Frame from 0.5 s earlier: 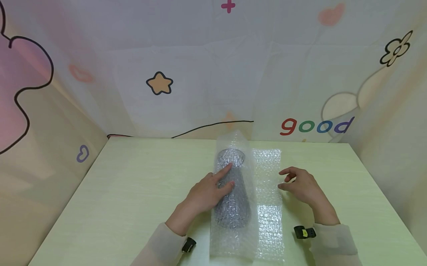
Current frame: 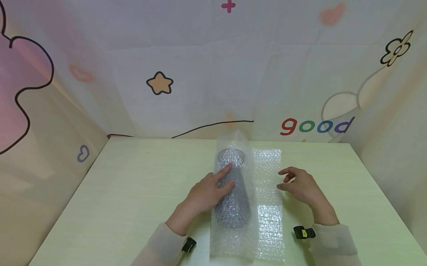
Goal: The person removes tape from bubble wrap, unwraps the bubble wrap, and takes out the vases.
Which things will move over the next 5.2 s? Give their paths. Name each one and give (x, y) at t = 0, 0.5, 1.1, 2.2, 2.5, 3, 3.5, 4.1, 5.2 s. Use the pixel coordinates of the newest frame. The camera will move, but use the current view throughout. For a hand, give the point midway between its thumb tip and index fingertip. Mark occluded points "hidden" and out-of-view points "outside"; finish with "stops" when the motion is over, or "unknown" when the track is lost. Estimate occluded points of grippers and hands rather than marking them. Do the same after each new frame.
right hand: (276, 177) (275, 177) (273, 177) (272, 177) (271, 178) (270, 178) (269, 179) (268, 180) (260, 185)

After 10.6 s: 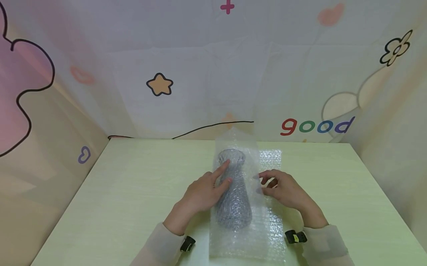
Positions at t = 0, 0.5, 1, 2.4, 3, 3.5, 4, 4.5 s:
left hand: (232, 167) (232, 166) (233, 166) (238, 177) (240, 180) (239, 183) (239, 187) (237, 184)
right hand: (258, 180) (258, 180) (257, 179) (253, 174) (248, 176) (245, 180) stops

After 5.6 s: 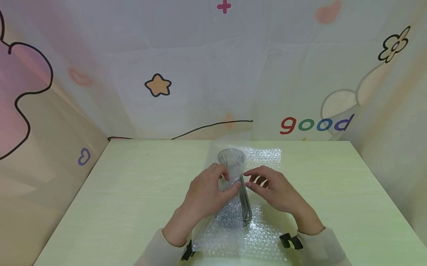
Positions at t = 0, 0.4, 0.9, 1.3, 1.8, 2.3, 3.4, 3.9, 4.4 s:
clear bubble wrap sheet: (237, 197) (237, 197) (236, 196) (235, 196) (233, 196) (232, 196) (229, 197) stops
left hand: (234, 180) (229, 175) (222, 169) (215, 167) (207, 165) (200, 163) (192, 153) (190, 157) (185, 160)
right hand: (246, 177) (254, 176) (256, 178) stops

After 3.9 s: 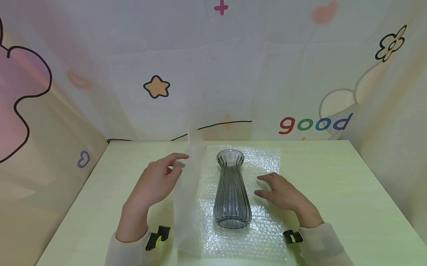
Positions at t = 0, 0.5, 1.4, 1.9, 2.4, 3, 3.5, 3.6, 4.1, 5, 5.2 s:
clear bubble wrap sheet: (228, 197) (226, 197) (224, 198) (222, 198) (221, 199) (221, 198) (220, 199) stops
left hand: (189, 158) (185, 161) (179, 163) (175, 165) (173, 169) (171, 172) (171, 174) (170, 174) (167, 175) (166, 178) (165, 180)

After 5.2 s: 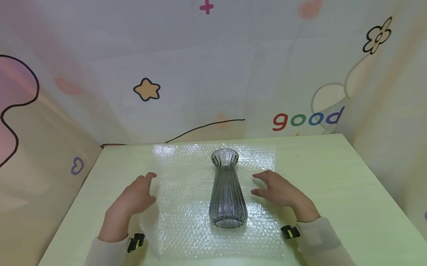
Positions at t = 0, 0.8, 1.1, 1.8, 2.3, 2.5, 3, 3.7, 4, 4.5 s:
left hand: (160, 183) (160, 196) (163, 203) (168, 205) (170, 206) (170, 206) (170, 206) (172, 199) (179, 192) (189, 182)

